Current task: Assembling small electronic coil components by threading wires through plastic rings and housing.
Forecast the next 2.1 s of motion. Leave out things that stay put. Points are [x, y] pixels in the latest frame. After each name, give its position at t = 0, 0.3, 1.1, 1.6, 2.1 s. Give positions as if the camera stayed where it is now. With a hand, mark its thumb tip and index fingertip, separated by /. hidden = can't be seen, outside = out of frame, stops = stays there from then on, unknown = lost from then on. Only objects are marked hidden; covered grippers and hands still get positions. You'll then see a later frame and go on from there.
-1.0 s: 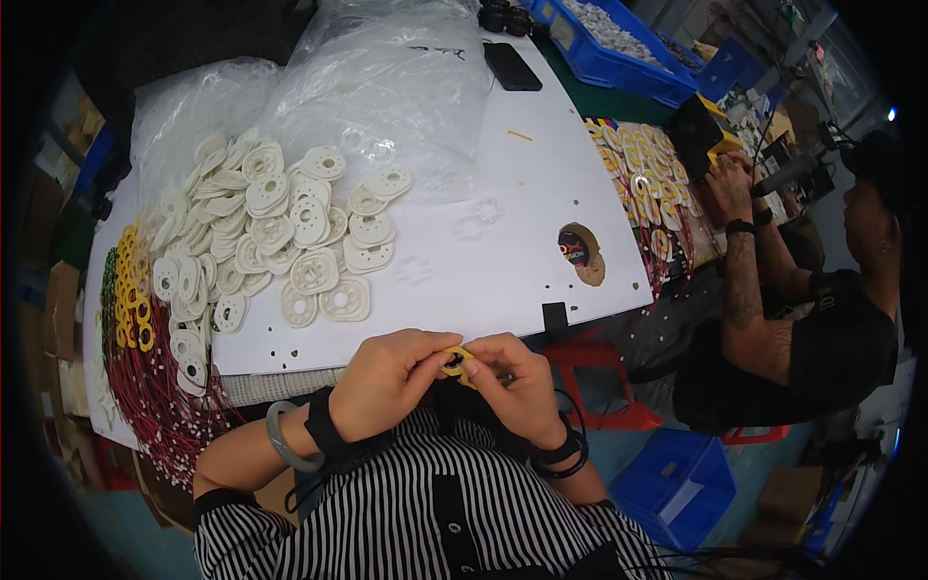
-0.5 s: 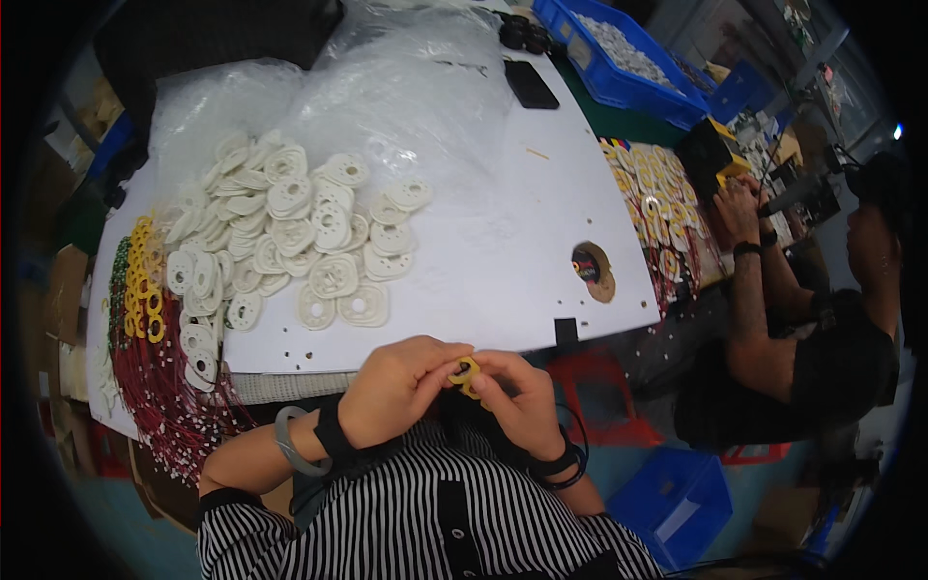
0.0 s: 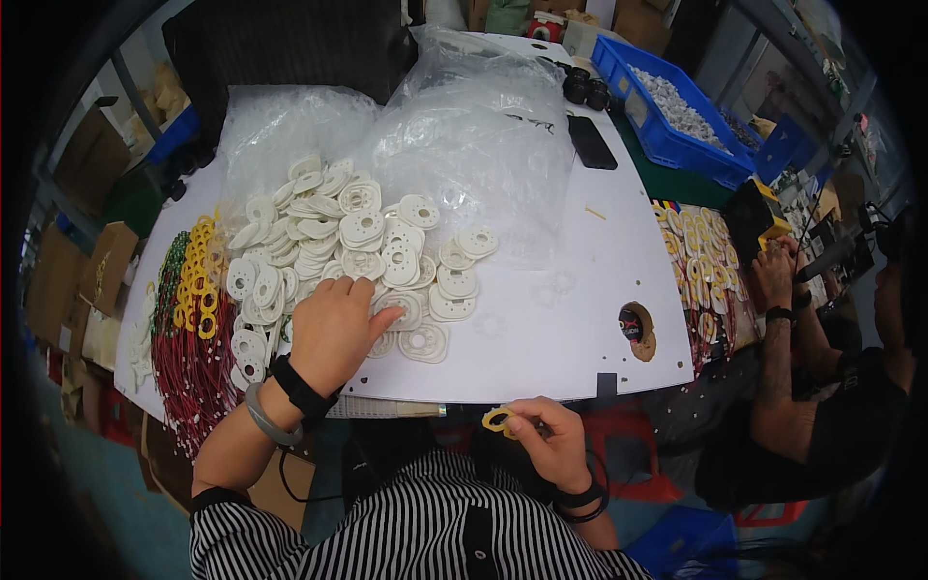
white plastic housing: [399, 307] [401, 303] [429, 335] [497, 406] [496, 399]
left hand: [389, 315]/[366, 298] [406, 317]/[379, 293] [414, 335]/[417, 310] [491, 390]/[504, 392] [508, 412]/[505, 398]

